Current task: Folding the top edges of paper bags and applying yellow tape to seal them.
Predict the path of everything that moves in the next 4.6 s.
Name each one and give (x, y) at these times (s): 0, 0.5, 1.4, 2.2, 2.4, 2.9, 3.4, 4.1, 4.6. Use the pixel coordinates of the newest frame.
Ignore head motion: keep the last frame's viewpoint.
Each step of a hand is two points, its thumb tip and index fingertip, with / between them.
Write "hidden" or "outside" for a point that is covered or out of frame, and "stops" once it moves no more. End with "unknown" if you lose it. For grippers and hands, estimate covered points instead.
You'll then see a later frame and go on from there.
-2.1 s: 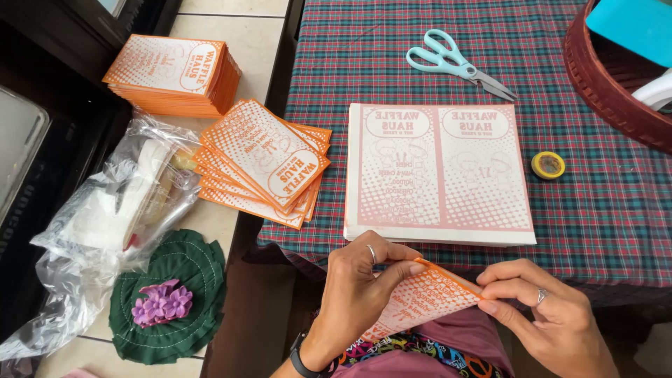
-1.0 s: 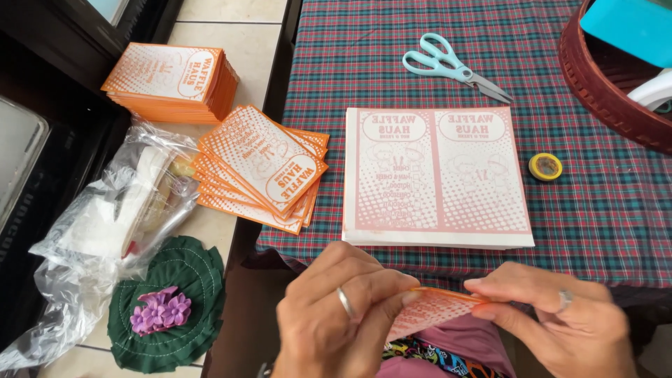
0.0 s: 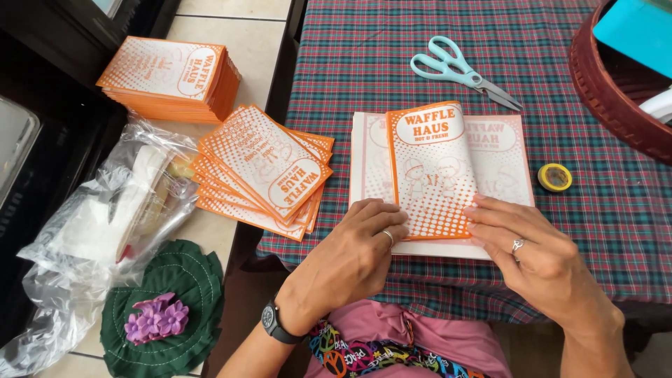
folded orange and white paper bag: (432, 172) (430, 171) (434, 169) (436, 167) (430, 166) (431, 166) (432, 169) (439, 185) (433, 183)
yellow tape roll: (554, 177) (554, 177) (554, 177) (560, 183) (490, 221) (479, 223) (471, 183) (478, 162) (459, 182)
left hand: (392, 240)/(409, 231) (408, 239)/(405, 236) (413, 226)/(411, 228) (412, 226)/(416, 222) (411, 226)/(417, 219) (416, 224)/(413, 218) (406, 239)/(446, 229) (401, 240)/(445, 239) (390, 236)/(434, 218)
right hand: (479, 236)/(468, 228) (476, 237)/(467, 229) (495, 230)/(490, 219) (545, 190)/(568, 164) (480, 239)/(488, 215) (465, 242)/(471, 222) (457, 204)/(468, 181) (463, 180)/(473, 159) (446, 202)/(454, 184)

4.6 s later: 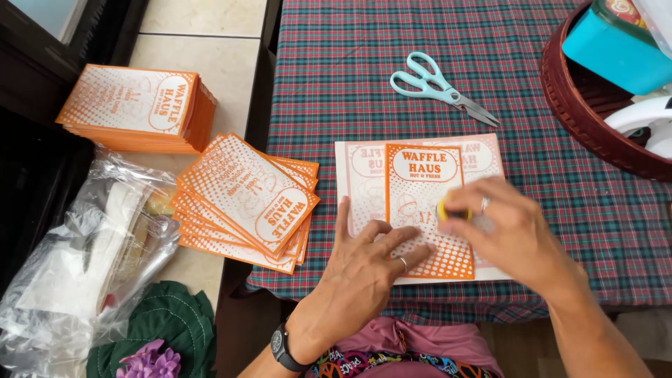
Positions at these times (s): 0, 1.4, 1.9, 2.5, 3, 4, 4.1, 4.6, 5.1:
folded orange and white paper bag: (427, 211) (436, 219) (430, 213) (431, 218) (277, 179) (257, 190) stops
yellow tape roll: (453, 211) (477, 247) (453, 230) (582, 223) (580, 220) (576, 215) stops
unfolded pale printed paper sheet: (370, 191) (370, 191) (370, 191) (370, 191) (370, 191) (436, 199) stops
left hand: (388, 266)/(430, 247) (413, 274)/(428, 256) (415, 270)/(426, 244) (437, 297)/(428, 274) (217, 216)/(217, 208) (373, 279)/(359, 253) (374, 279)/(361, 255) (373, 280)/(353, 246) (372, 280)/(362, 261)
right hand: (441, 229)/(448, 212) (462, 265)/(467, 244) (436, 249)/(447, 227) (569, 220)/(580, 212) unknown

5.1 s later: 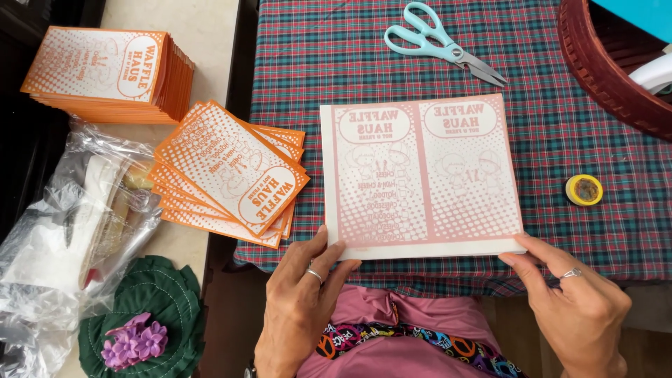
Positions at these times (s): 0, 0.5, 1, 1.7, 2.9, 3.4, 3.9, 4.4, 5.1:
unfolded pale printed paper sheet: (423, 175) (423, 176) (423, 176) (422, 179) (421, 180) (420, 179) (425, 181) (426, 188) (423, 189)
left hand: (353, 263)/(341, 244) (355, 262)/(333, 228) (350, 260)/(342, 247) (349, 262)/(340, 249) (350, 259)/(339, 249) (351, 261)/(341, 249) (371, 251)/(322, 196) (404, 270)/(350, 201) (383, 270)/(328, 208)
right hand: (510, 252)/(527, 250) (515, 250)/(535, 233) (510, 249)/(523, 237) (438, 256)/(438, 245) (439, 253)/(437, 242) (443, 257)/(445, 248) (487, 221)/(523, 175) (454, 154)/(467, 103) (439, 154)/(446, 79)

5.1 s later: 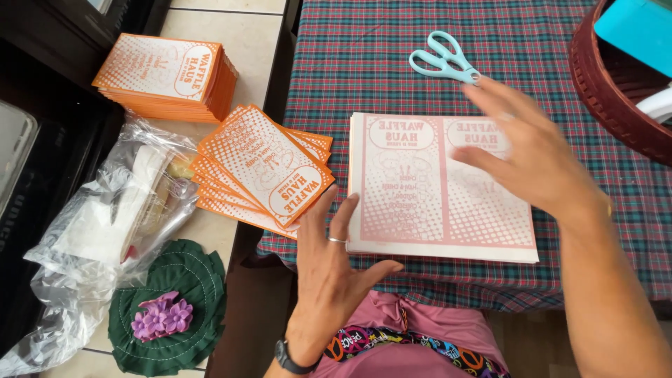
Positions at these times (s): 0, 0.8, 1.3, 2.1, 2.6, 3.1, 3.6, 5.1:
left hand: (401, 262)/(356, 199) (374, 252)/(360, 231) (371, 256)/(361, 231) (369, 252)/(361, 236) (369, 254)/(361, 233) (369, 254)/(360, 233) (367, 245)/(360, 231) (368, 239)/(361, 233)
right hand: (458, 159)/(467, 94) (513, 259)/(531, 226) (514, 258)/(529, 229) (455, 254)/(456, 238) (449, 252)/(448, 236) (451, 248)/(447, 233) (451, 242)/(448, 233) (449, 239)/(445, 235)

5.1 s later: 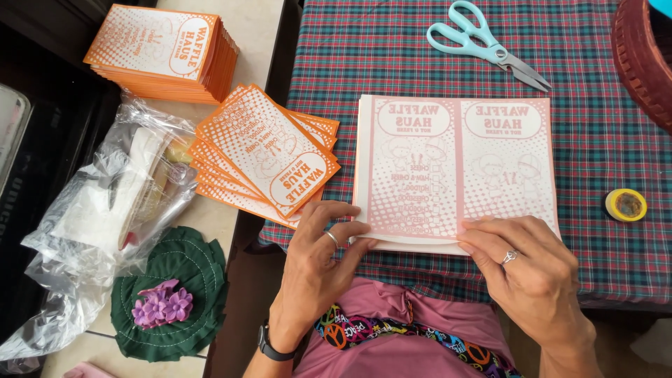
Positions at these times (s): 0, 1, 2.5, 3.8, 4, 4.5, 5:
left hand: (373, 236)/(366, 230) (375, 244)/(366, 231) (371, 246)/(362, 238) (367, 228)/(363, 230) (367, 226)/(363, 227) stops

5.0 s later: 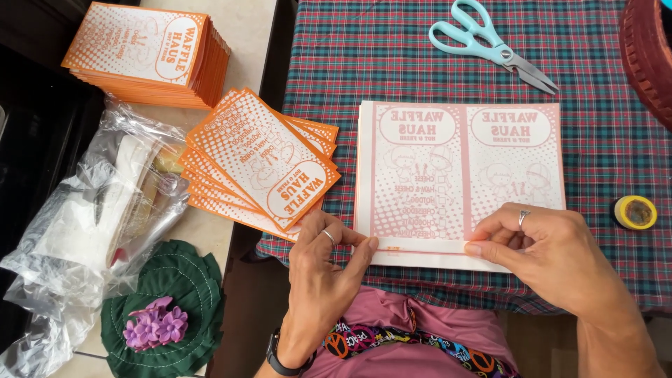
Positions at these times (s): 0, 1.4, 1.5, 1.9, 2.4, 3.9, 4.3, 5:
yellow tape roll: (635, 212) (635, 212) (635, 212) (635, 212) (635, 212) (635, 212) (635, 212) (556, 249)
left hand: (370, 238)/(360, 247) (398, 289)/(403, 248) (403, 287)/(415, 248) (412, 283)/(460, 248) (410, 277)/(477, 251) (394, 268)/(486, 253) (399, 267)/(486, 251) (407, 271)/(481, 248)
right hand: (470, 251)/(473, 244) (465, 251)/(469, 244) (465, 251)/(469, 244) (498, 255)/(505, 250) (499, 253)/(501, 247) (536, 257)/(541, 246) (545, 254)/(554, 239) (547, 263)/(565, 238)

